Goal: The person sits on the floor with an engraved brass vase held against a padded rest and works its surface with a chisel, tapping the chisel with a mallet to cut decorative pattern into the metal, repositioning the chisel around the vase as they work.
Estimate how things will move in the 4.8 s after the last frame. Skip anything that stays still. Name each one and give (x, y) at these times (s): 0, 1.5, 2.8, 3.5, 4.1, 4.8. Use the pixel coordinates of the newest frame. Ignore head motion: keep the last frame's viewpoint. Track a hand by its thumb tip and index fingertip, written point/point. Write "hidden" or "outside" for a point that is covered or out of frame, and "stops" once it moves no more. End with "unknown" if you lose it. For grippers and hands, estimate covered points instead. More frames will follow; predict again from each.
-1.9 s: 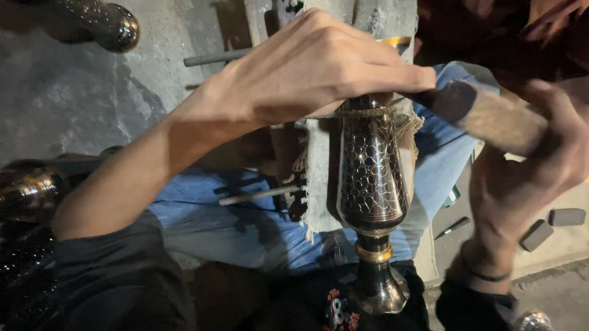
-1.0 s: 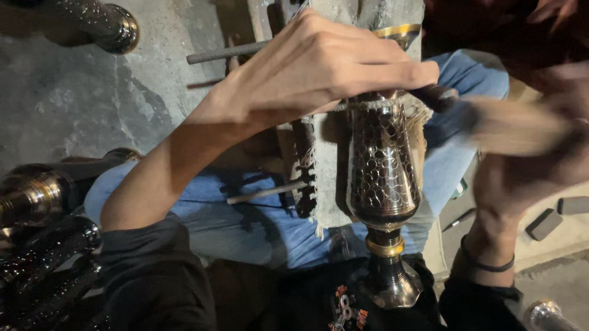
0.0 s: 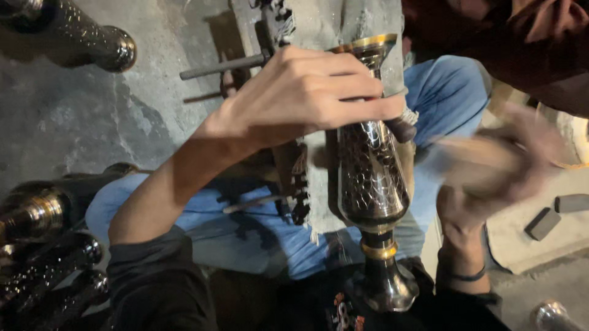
red-handled metal chisel: (398, 127) (395, 96) outside (354, 39) (439, 77) (434, 94)
wooden block mallet: (474, 161) (532, 143) (390, 238) (420, 206) (492, 119) (511, 141)
engraved brass vase: (372, 171) (372, 171) (360, 166) (371, 165) stops
left hand: (367, 106)/(395, 109) (352, 70)/(391, 82) (309, 16)/(296, 3) (355, 71)/(366, 44) (402, 66)/(428, 56) (401, 66)/(432, 64)
right hand: (447, 144)/(505, 128) (496, 135)/(517, 113) (372, 276)/(384, 236) (396, 250)/(396, 230) (435, 138)/(454, 125) (450, 138)/(518, 129)

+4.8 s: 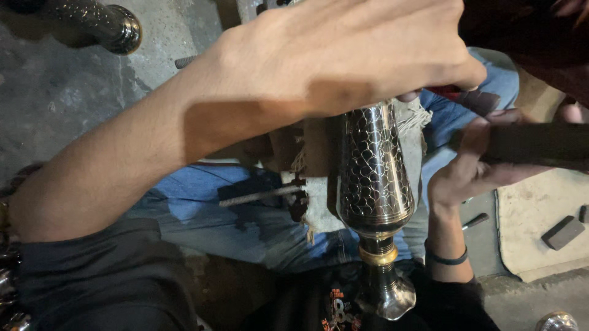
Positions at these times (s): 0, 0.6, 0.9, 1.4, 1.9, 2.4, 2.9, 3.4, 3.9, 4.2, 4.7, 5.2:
red-handled metal chisel: (451, 94) (450, 95) (452, 70) (452, 75) (453, 65) (456, 78) (449, 96) (432, 110) (445, 78) (437, 90) (430, 72) (438, 80)
wooden block mallet: (538, 145) (534, 135) (528, 98) (530, 93) (531, 68) (531, 81) (562, 139) (555, 151) (583, 115) (535, 102) (523, 70) (580, 89)
left hand: (417, 60)/(452, 60) (436, 69)/(448, 64) (423, 53)/(473, 39) (411, 58)/(442, 49) (412, 58)/(451, 43) (408, 51)/(456, 47) (402, 55)/(439, 53) (374, 67)/(428, 67) (406, 56)/(458, 50) (396, 56)/(444, 65) (383, 59)/(429, 52) (380, 54)/(430, 58)
right hand: (470, 137)/(548, 132) (455, 127)/(532, 131) (459, 130)/(528, 107) (508, 119)/(580, 99) (511, 105)/(573, 62) (490, 106)/(538, 79) (479, 123)/(557, 111) (485, 136)/(569, 137) (540, 110)/outside (546, 109)/(572, 102) (539, 81)/(579, 52) (528, 102)/(564, 72)

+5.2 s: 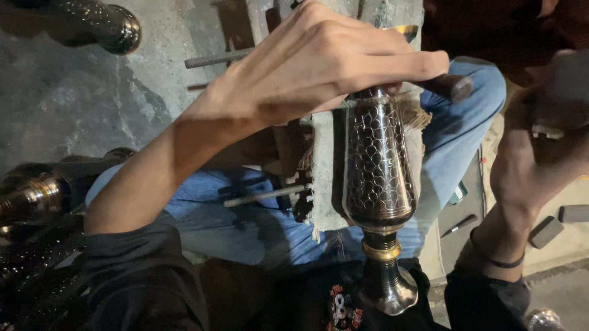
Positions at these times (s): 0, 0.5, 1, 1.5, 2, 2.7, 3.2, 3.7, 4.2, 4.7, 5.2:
red-handled metal chisel: (437, 85) (432, 106) (402, 106) (388, 67) (392, 77) (368, 83) (309, 55) (454, 7) (454, 24) (453, 38) (466, 28)
wooden block mallet: (561, 97) (515, 125) (461, 131) (542, 87) outside (501, 111) (452, 95) (447, 94) (497, 37) (522, 42) (482, 40)
left hand: (382, 60)/(430, 64) (401, 72)/(439, 79) (373, 83)/(411, 88) (371, 83)/(400, 57) (371, 77)/(405, 69) (344, 82)/(362, 68) (326, 56)/(338, 37) (422, 39)/outside (414, 42)/outside (423, 44)/(468, 19) (435, 24)/outside
right hand: (515, 109)/(547, 80) (500, 105)/(530, 89) (505, 113)/(540, 94) (473, 95)/(535, 62) (545, 87)/outside (492, 84)/(517, 34) (465, 117)/(484, 68) (425, 102)/(442, 98) (437, 81)/(475, 62) (444, 77)/(522, 61) (443, 87)/(517, 58)

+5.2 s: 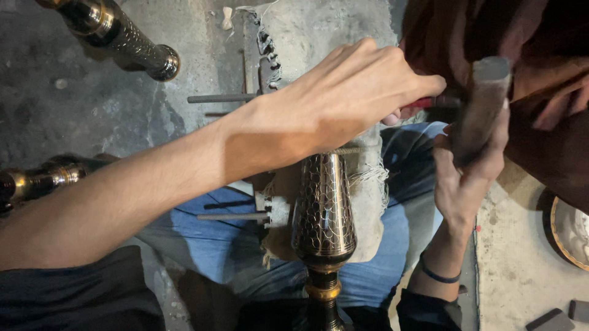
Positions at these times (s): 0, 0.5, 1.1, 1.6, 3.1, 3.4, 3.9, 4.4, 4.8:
red-handled metal chisel: (423, 103) (427, 103) (422, 96) (419, 112) (414, 96) (415, 102) (418, 102) (414, 104) (399, 83)
wooden block mallet: (480, 110) (505, 104) (467, 124) (475, 122) (528, 113) (491, 95) (527, 108) (496, 92) (476, 57)
left hand: (397, 95)/(454, 77) (405, 99)/(405, 98) (399, 103)/(430, 86) (392, 112)/(434, 94) (387, 97)/(416, 82) (385, 101)/(424, 85) (391, 112)/(429, 81) (380, 83)/(423, 79) (384, 94)/(411, 63)
right hand: (442, 148)/(513, 133) (432, 154)/(485, 121) (413, 163)/(464, 129) (434, 154)/(503, 139) (458, 148)/(538, 126) (439, 153)/(511, 126) (457, 154)/(545, 134) (462, 127)/(542, 100) (477, 114)/(554, 47)

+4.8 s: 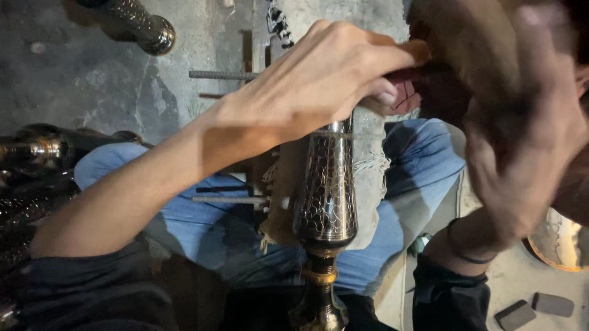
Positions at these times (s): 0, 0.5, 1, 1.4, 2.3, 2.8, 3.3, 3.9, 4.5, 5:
red-handled metal chisel: (410, 74) (415, 75) (423, 92) (424, 91) (400, 74) (408, 79) (413, 89) (414, 102) (381, 77) (387, 63)
wooden block mallet: (483, 55) (516, 64) (531, 86) (493, 88) (456, 32) (556, 73) (490, 88) (551, 122) (446, 44) (576, 50)
left hand: (394, 84)/(424, 54) (389, 83)/(411, 63) (393, 91)/(416, 79) (398, 91)/(444, 70) (381, 84)/(407, 62) (386, 91)/(421, 62) (392, 86)/(437, 67) (367, 85)/(425, 82) (370, 93)/(394, 67) (369, 77)/(387, 52)
right hand: (476, 112)/(560, 50) (470, 108)/outside (448, 137)/(546, 109) (445, 133)/(509, 102) (485, 98)/(531, 19) (488, 117)/(560, 61) (448, 138)/(517, 95) (479, 134)/(536, 85) (475, 84)/(491, 4) (518, 85)/(585, 11)

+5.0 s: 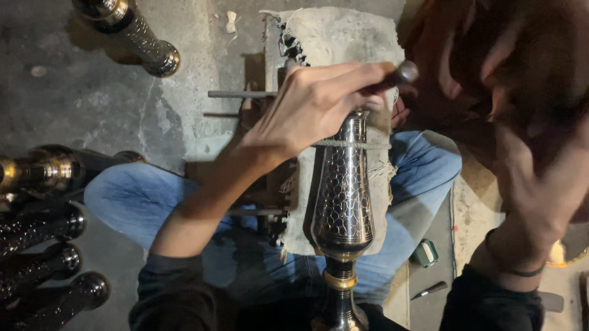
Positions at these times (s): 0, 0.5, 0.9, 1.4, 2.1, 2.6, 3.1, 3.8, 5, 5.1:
red-handled metal chisel: (387, 82) (398, 95) (397, 89) (402, 113) (373, 85) (369, 88) (394, 96) (386, 102) (340, 82) (341, 81)
wooden block mallet: (548, 69) (467, 82) (510, 91) (537, 121) (487, 39) (429, 69) (518, 70) (463, 105) (373, 32) (400, 27)
left hand: (371, 94)/(387, 72) (382, 107)/(410, 80) (373, 100)/(401, 76) (371, 113)/(402, 96) (363, 110)/(373, 83) (365, 101)/(377, 69) (371, 108)/(393, 84) (369, 103)/(398, 89) (344, 95)/(345, 75) (344, 94)/(344, 73)
right hand: (502, 98)/(553, 38) (477, 127)/(527, 83) (468, 139)/(510, 93) (490, 137)/(517, 92) (437, 91)/(456, 18) (466, 83)/(473, 27) (489, 125)/(512, 82) (486, 116)/(515, 87) (463, 59)/(457, 24) (472, 62)/(474, 20)

